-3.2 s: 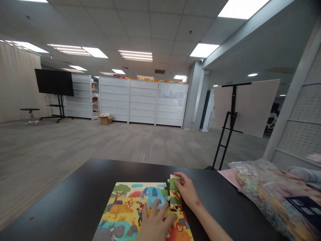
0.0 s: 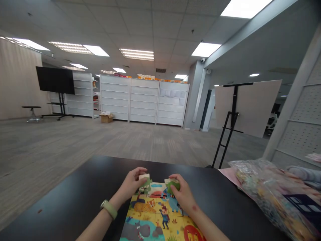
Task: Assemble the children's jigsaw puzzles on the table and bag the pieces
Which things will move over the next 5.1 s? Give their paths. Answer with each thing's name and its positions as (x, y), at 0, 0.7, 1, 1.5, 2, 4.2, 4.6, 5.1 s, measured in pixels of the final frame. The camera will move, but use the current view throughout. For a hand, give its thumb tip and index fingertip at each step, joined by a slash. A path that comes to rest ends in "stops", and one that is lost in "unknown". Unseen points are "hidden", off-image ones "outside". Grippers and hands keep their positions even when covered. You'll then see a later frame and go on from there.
colorful animal jigsaw puzzle: (156, 218) (157, 218) (160, 219) (158, 220) (160, 225) (150, 233) (138, 231) (138, 231)
stack of jigsaw pieces: (144, 182) (152, 179) (159, 188) (152, 181) (162, 192) (160, 203) stops
left hand: (148, 177)/(148, 171) (156, 183)/(157, 177) (162, 196)/(163, 187) (155, 176)/(153, 173) (159, 179)/(160, 181) (158, 208)/(161, 194) stops
right hand: (173, 186)/(169, 179) (172, 182)/(171, 177) (173, 181)/(171, 176) (174, 176)/(176, 173) (168, 183)/(168, 174) outside outside unknown

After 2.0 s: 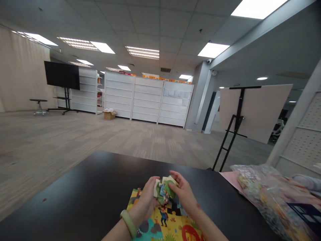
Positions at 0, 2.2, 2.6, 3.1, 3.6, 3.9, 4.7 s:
colorful animal jigsaw puzzle: (160, 222) (151, 230) (139, 226) stops
stack of jigsaw pieces: (163, 190) (160, 202) (161, 198) (160, 200) (161, 203) (162, 214) (169, 215)
left hand: (160, 177)/(161, 180) (158, 206)/(161, 192) (158, 202)/(161, 189) (157, 203)/(161, 190) (160, 207)/(163, 192) (165, 204)/(165, 196) (169, 209)/(167, 196)
right hand: (169, 182)/(169, 173) outside outside unknown

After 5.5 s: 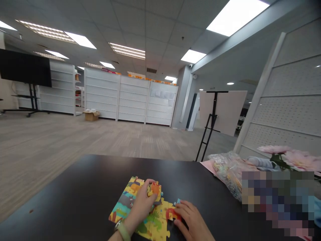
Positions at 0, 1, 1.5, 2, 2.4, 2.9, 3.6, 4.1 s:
colorful animal jigsaw puzzle: (139, 211) (139, 211) (144, 212) (139, 205) (142, 201) (151, 204) (158, 197) (159, 195)
stack of jigsaw pieces: (154, 191) (156, 192) (144, 189) (128, 189) (116, 188) (109, 187) stops
left hand: (155, 195)/(156, 186) (157, 194)/(156, 179) (145, 179)/(143, 173) unknown

